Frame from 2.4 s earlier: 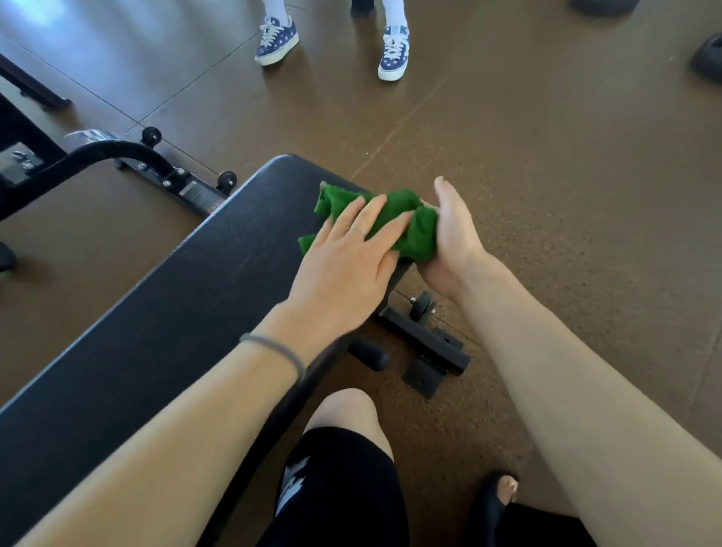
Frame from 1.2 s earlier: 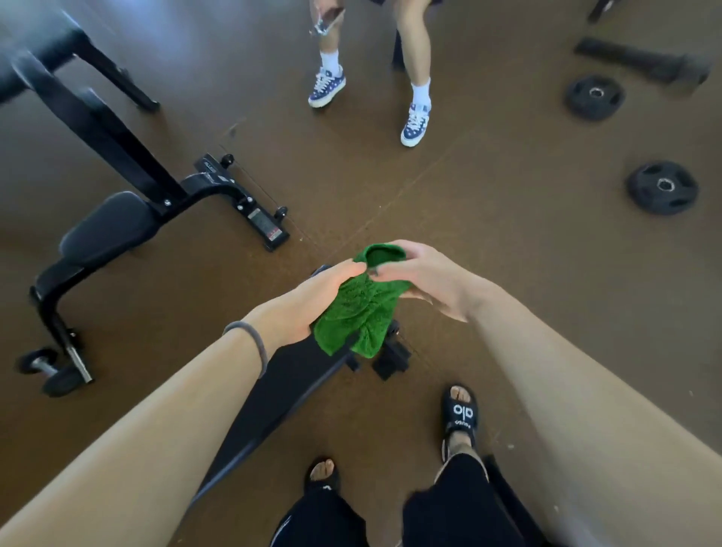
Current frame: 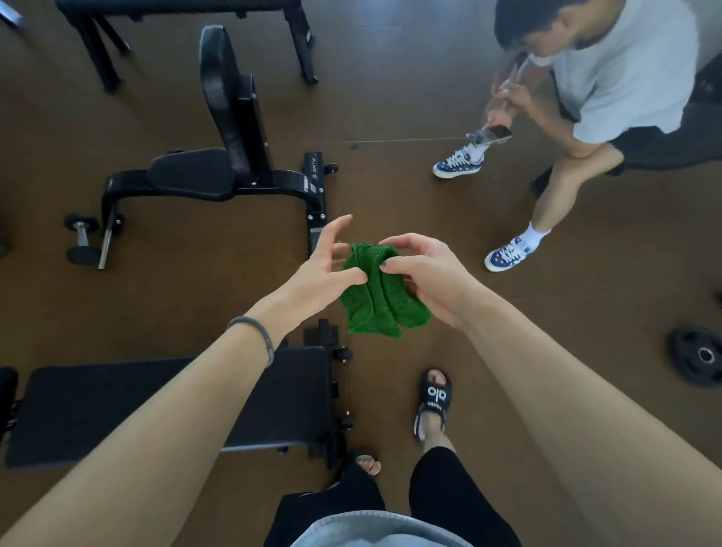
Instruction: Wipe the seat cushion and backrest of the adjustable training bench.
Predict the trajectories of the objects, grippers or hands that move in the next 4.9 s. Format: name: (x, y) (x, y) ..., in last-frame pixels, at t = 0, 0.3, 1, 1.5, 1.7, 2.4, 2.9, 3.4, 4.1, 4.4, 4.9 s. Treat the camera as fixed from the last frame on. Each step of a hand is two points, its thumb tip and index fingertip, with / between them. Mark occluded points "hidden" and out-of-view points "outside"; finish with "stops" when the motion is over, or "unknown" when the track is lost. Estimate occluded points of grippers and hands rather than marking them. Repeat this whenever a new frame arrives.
green cleaning cloth: (381, 290) (395, 195) (287, 117) (220, 62) (191, 53) (113, 94) (177, 93) (199, 162) (196, 169) (200, 166) (208, 161)
left hand: (367, 270)/(366, 223) (387, 193)/(374, 185) (278, 99)/(266, 101) (184, 69)/(173, 49) (165, 52)/(148, 43) (88, 96)/(94, 80) (134, 120)/(131, 108) (170, 159)/(170, 153) stops
right hand: (386, 264)/(378, 247) (403, 182)/(389, 174) (291, 100)/(282, 98) (222, 49)/(215, 52) (190, 40)/(183, 39) (117, 82)/(118, 78) (178, 96)/(181, 90) (181, 165)/(194, 162) (180, 167)/(190, 159) (186, 163)/(193, 155) (195, 158)/(202, 149)

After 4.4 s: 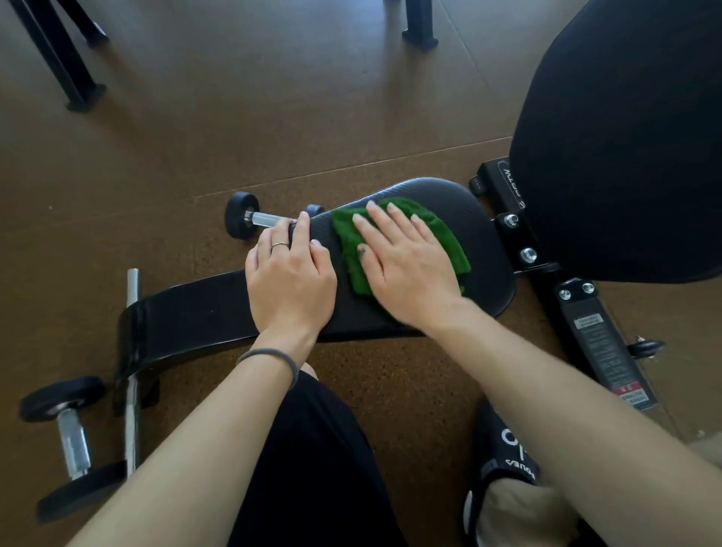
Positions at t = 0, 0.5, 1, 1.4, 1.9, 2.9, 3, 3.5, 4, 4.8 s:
green cleaning cloth: (400, 242) (416, 222) (431, 211) (463, 250) (472, 245) (405, 291) (443, 282) (420, 307) (390, 256) (358, 229)
left hand: (310, 242)/(298, 217) (314, 242)/(298, 216) (314, 243)/(298, 218) (317, 244)/(299, 220) (318, 245)/(299, 220) (315, 243)/(297, 217) (316, 244)/(299, 218) (308, 241)/(297, 217) (296, 236)/(294, 215) (220, 261)/(227, 242)
right hand: (366, 241)/(364, 211) (383, 221)/(383, 191) (400, 204)/(403, 177) (431, 236)/(437, 207) (447, 233)/(455, 205) (370, 293)/(372, 260) (431, 278)/(433, 248) (385, 315)/(392, 279) (348, 255)/(354, 224) (317, 221)/(324, 200)

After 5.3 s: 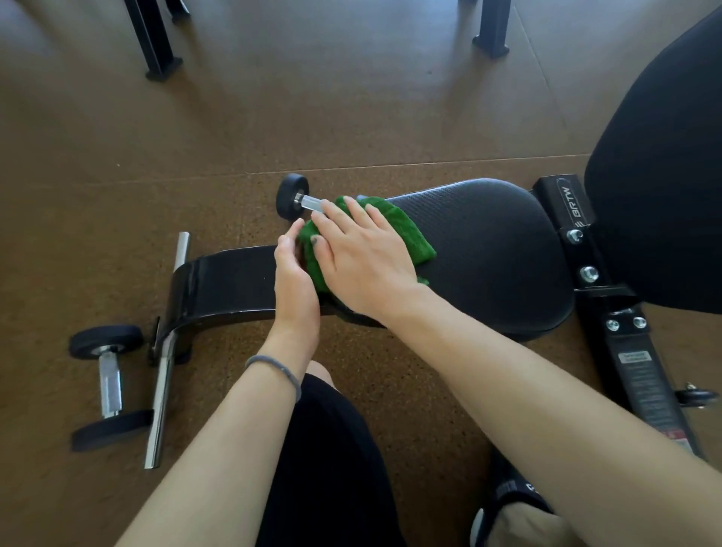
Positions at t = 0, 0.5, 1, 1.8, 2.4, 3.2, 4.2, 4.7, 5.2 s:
green cleaning cloth: (367, 242) (360, 247) (387, 287) (459, 288) (691, 244) outside outside outside hidden
left hand: (288, 235)/(306, 217) (280, 240)/(297, 223) (312, 236)/(327, 224) (403, 233)/(369, 191) outside/(639, 170) outside unknown
right hand: (323, 237)/(324, 212) (305, 253)/(309, 234) (354, 317)/(355, 271) (431, 259)/(427, 272) outside/(706, 166) unknown

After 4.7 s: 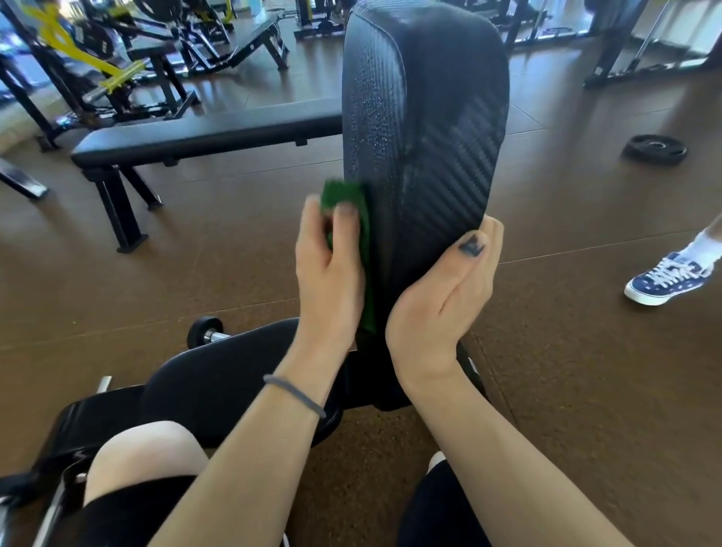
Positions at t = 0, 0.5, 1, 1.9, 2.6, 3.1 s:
green cleaning cloth: (352, 237) (349, 156) (340, 130) (351, 154) (373, 166) (342, 88)
left hand: (340, 202)/(349, 226) (336, 114)/(350, 151) (332, 96)/(339, 131) (347, 116)/(353, 151) (361, 99)/(357, 146) outside/(334, 70)

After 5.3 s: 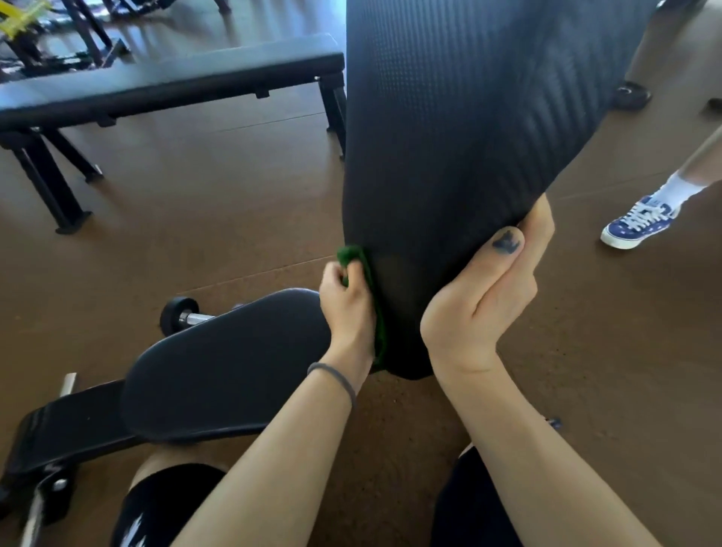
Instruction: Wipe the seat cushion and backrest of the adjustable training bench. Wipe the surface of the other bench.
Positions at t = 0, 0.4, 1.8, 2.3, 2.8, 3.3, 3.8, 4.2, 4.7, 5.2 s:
green cleaning cloth: hidden hidden (377, 235) (348, 283) (389, 353) hidden hidden hidden hidden outside

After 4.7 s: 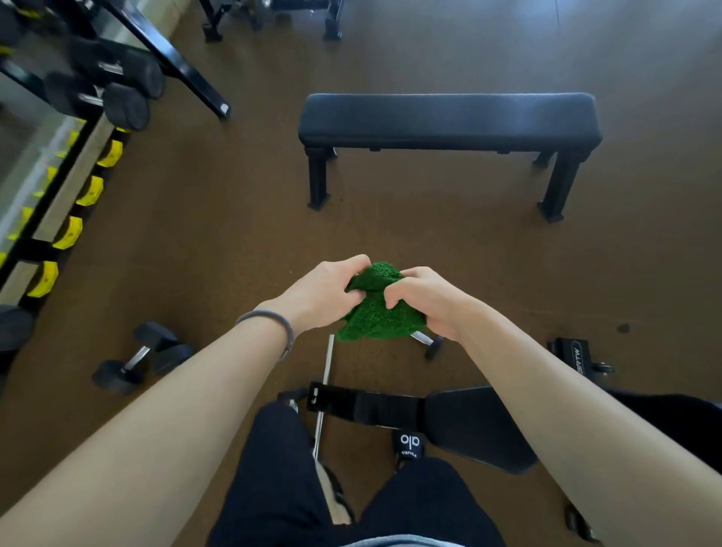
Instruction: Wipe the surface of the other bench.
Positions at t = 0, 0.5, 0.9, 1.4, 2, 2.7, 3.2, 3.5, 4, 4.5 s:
green cleaning cloth: (380, 302) (333, 174) (310, 114) (365, 73) (501, 42) (642, 36) (577, 115) (571, 118) (574, 113) (584, 126)
left hand: (361, 281)/(369, 278) (323, 160)/(330, 156) (302, 93)/(308, 93) (365, 46)/(376, 47) (477, 26)/(486, 15) (577, 50)/(575, 37) (558, 120)/(552, 110) (553, 124)/(545, 117) stops
right hand: (390, 302)/(379, 299) (339, 179)/(331, 175) (318, 119)/(314, 113) (375, 69)/(374, 66) (509, 36)/(513, 41) (641, 38)/(642, 31) (571, 123)/(574, 118) (562, 119)/(573, 111) (569, 117)/(574, 108) (580, 127)/(589, 118)

